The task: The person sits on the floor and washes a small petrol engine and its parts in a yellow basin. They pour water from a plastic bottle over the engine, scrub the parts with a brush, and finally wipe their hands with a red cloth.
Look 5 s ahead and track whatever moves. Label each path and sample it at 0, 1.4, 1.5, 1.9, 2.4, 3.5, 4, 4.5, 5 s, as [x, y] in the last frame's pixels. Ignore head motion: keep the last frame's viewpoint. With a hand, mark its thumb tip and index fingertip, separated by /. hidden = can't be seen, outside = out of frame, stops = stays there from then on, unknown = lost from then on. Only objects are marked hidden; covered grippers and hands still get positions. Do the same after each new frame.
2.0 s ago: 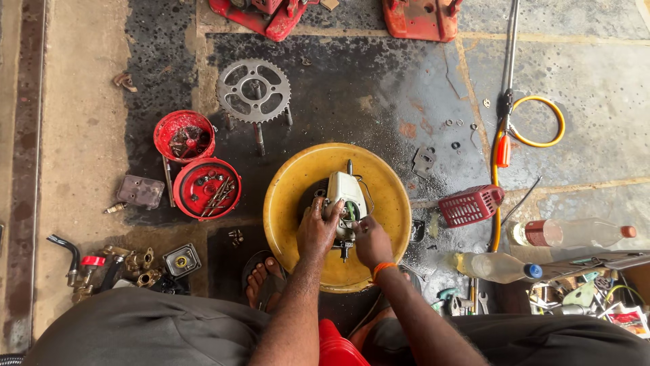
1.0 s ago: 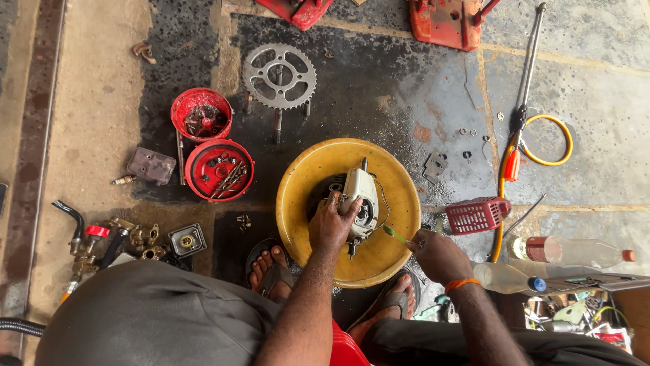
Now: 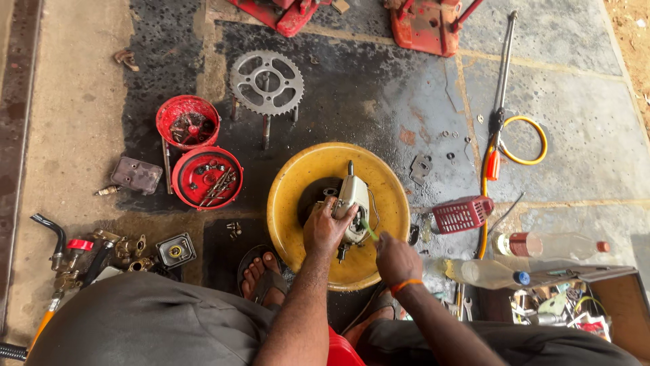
green toothbrush: [371, 233] [368, 225] [365, 223] [357, 212] [365, 220] [362, 215] [359, 225] [361, 231] [371, 238]
left hand: [359, 205]/[335, 197] [348, 201]/[324, 195] [346, 199]/[324, 194] [341, 197]/[318, 191] [354, 201]/[330, 192] [354, 198]/[331, 190] [352, 200]/[328, 191] [359, 206]/[336, 196] [360, 206]/[336, 196]
right hand: [378, 240]/[381, 240] [381, 228]/[381, 227] [379, 226]/[380, 225] [369, 213]/[367, 210] [367, 222]/[370, 229] [375, 225]/[380, 225] [361, 223]/[362, 229] [366, 238]/[371, 240] [375, 233]/[370, 215]

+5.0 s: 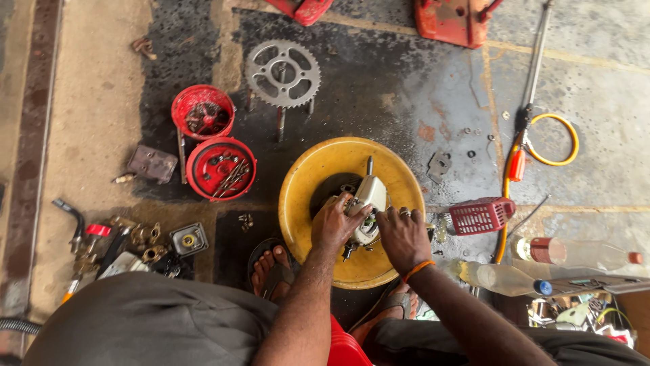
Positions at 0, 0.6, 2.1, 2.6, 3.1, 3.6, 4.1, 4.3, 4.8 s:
small petrol engine with white casing: [367, 208] [362, 207] [370, 219] [366, 220] [376, 229] [408, 210] [402, 173] [399, 164] [410, 175]
green toothbrush: [385, 237] [398, 245] [381, 271] stops
clear plastic bottle with blue cap: [502, 280] [502, 280] [510, 266] [524, 264] outside outside outside outside outside
left hand: [374, 207]/[349, 194] [365, 200]/[343, 190] [354, 188]/[347, 215] [351, 193]/[333, 210] [365, 210]/[346, 214] [367, 213]/[369, 203] [363, 185]/[378, 177] [364, 183]/[369, 172] [392, 179]/[377, 172]
right hand: [388, 233]/[384, 214] [398, 250]/[394, 247] [521, 271]/[462, 275] [544, 262]/[503, 244] [549, 280]/[563, 247] [613, 348]/outside [553, 281]/[595, 229] [510, 268]/[553, 222] [542, 261]/[585, 225]

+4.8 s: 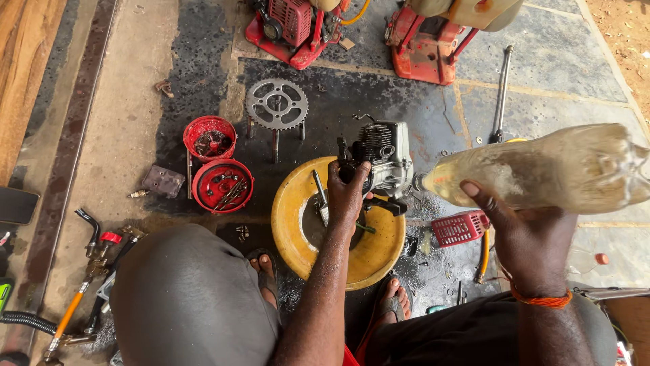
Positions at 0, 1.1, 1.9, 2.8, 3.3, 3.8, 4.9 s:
small petrol engine with white casing: [382, 161] [383, 174] [383, 164] [389, 148] [379, 143] [361, 144] [370, 170]
clear plastic bottle with blue cap: [538, 173] [526, 184] [537, 207] [547, 239] [539, 216] [535, 209] [562, 204]
left hand: [367, 162]/[356, 162] [366, 162]/[356, 170] [368, 156]/[355, 160] [346, 147]/[348, 136] [341, 146]/[339, 139] [318, 156]/[335, 151] [330, 176]/[355, 173]
right hand: [467, 193]/[494, 164] [455, 207]/[481, 178] [469, 223]/[492, 201] [473, 246]/[504, 207] [473, 233]/[512, 197] [496, 222]/[536, 195] [508, 209]/[551, 189]

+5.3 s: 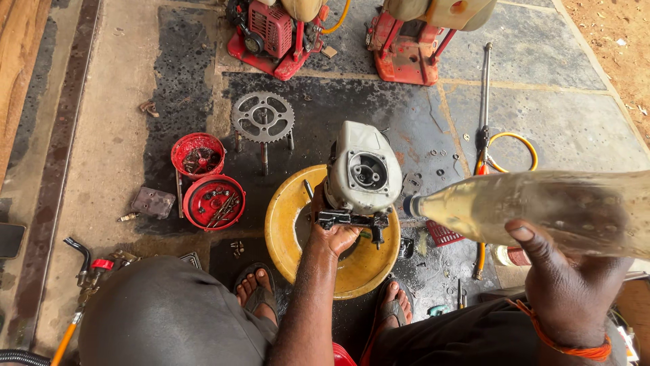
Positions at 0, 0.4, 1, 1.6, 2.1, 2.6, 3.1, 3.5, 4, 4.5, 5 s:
small petrol engine with white casing: [362, 175] [377, 201] [376, 201] [378, 209] [377, 219] [368, 197] [354, 200] [356, 191] [347, 171] [334, 176] [318, 198]
clear plastic bottle with blue cap: [543, 210] [550, 189] [585, 209] [562, 219] [567, 215] [555, 218] [541, 228] [548, 198] [590, 202] [614, 242] [595, 267]
left hand: [326, 178]/[350, 175] [328, 180]/[359, 189] [328, 187]/[358, 191] [337, 193]/[378, 188] [336, 200]/[350, 204] [328, 201]/[362, 201] [317, 191]/[349, 189] [313, 181]/[339, 179] [303, 155]/[318, 149] [295, 154]/[313, 144] [301, 171]/[320, 163]
right hand: [517, 222]/[556, 196] [585, 182]/[533, 168] [509, 226]/[536, 200] [492, 233]/[530, 200] [503, 231]/[535, 204] [486, 232]/[523, 202] [471, 244]/[504, 208] [496, 208]/[523, 181] [519, 212]/[541, 184] [527, 250]/[569, 210] [515, 288]/[552, 220]

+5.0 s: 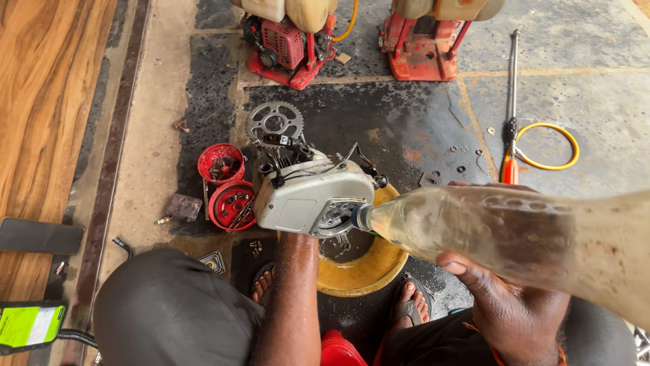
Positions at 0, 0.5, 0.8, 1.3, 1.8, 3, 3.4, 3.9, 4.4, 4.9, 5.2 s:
small petrol engine with white casing: [313, 193] [323, 192] [334, 183] [334, 198] [337, 198] [378, 200] [380, 205] [360, 222] [322, 228] [326, 226] [320, 212]
clear plastic bottle with blue cap: [523, 236] [496, 241] [511, 222] [516, 226] [510, 202] [487, 174] [478, 177] [493, 176] [485, 189] [486, 187] [498, 192]
left hand: [295, 168]/[314, 161] [307, 176]/[317, 163] [287, 158]/[305, 152] [311, 171]/[332, 167] [321, 186]/[339, 187] [349, 173]/[342, 185] [360, 177]/[350, 181] [337, 186]/[356, 188] [311, 184]/[359, 187] [317, 188]/[362, 187] [309, 180]/[351, 182]
right hand: [443, 258]/[488, 193] [427, 260]/[474, 195] [465, 241]/[524, 190] [475, 252]/[539, 201] [478, 218]/[543, 184] [462, 187]/[515, 156] [439, 190]/[481, 164] [450, 194]/[498, 162] [435, 211]/[480, 167] [425, 212]/[457, 170] [416, 224]/[445, 190]

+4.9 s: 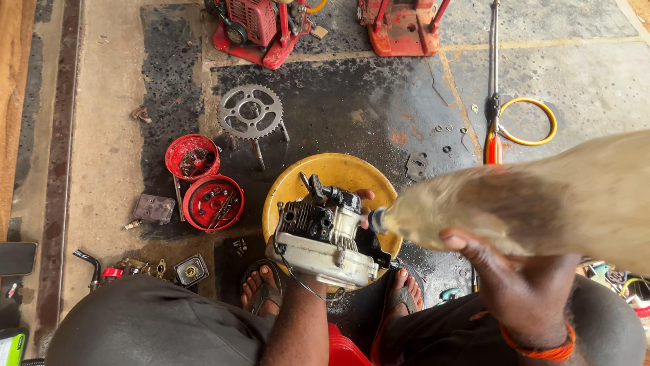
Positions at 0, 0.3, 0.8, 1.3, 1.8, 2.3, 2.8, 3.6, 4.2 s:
small petrol engine with white casing: [327, 240] [319, 223] [315, 222] [304, 203] [300, 221] [318, 181] [339, 166] [368, 171] [394, 191]
clear plastic bottle with blue cap: [523, 203] [534, 208] [513, 204] [499, 174] [552, 221] [552, 202] [522, 189] [506, 189] [527, 187]
left hand: [314, 197]/[365, 194] [304, 187]/[353, 188] [295, 183]/[352, 184] [285, 148]/[337, 147] [306, 180]/[332, 176] [307, 180]/[324, 177] [302, 173]/[321, 172] [346, 170]/[343, 179] [395, 193]/[358, 174]
right hand: [450, 232]/[485, 182] [438, 243]/[469, 203] [431, 234]/[471, 189] [429, 218]/[458, 179] [478, 248]/[521, 199] [485, 218]/[528, 185] [527, 191]/[553, 163] [475, 199]/[516, 161] [477, 200]/[508, 169]

